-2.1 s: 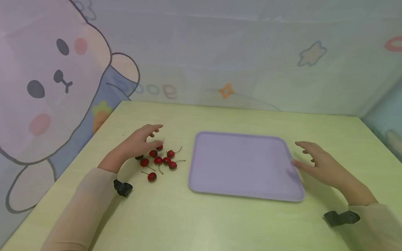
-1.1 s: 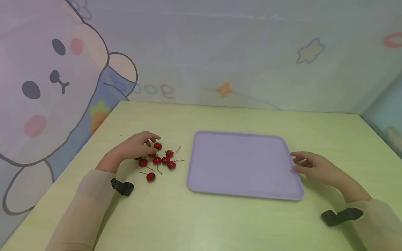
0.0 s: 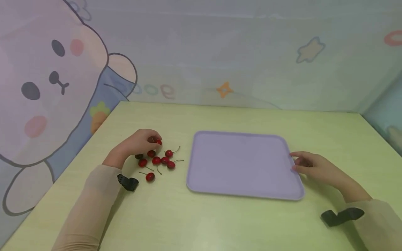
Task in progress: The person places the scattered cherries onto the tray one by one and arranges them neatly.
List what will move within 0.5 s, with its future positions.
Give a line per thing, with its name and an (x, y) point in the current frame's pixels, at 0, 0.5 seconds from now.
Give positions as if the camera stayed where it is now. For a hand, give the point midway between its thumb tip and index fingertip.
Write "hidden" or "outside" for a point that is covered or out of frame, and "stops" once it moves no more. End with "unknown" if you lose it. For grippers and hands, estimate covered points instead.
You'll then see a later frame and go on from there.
red cherry with stem: (158, 143) (176, 128)
left hand: (163, 143) (178, 130)

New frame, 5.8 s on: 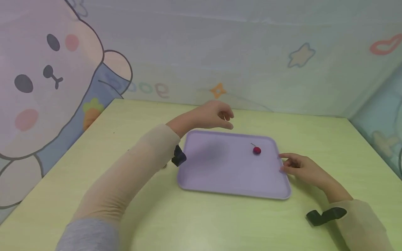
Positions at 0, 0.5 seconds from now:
left hand: (229, 124) (201, 121)

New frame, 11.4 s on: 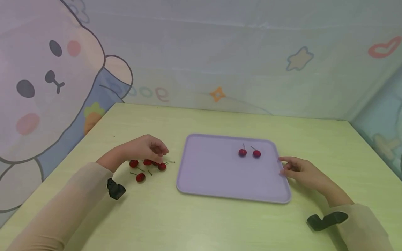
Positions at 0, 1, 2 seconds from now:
red cherry with stem: (162, 167) (163, 165) (177, 150)
left hand: (166, 155) (165, 165) (178, 151)

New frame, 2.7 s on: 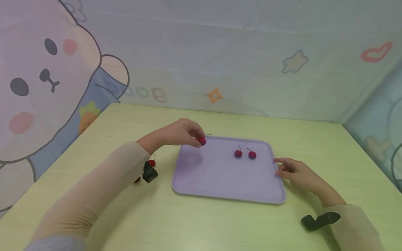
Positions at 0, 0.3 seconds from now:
red cherry with stem: (202, 141) (212, 141)
left hand: (201, 143) (211, 143)

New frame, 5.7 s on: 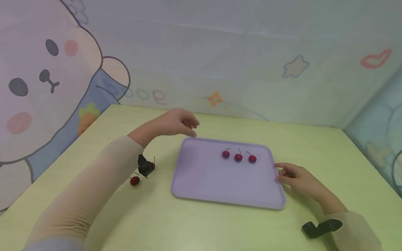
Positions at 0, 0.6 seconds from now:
left hand: (196, 130) (165, 143)

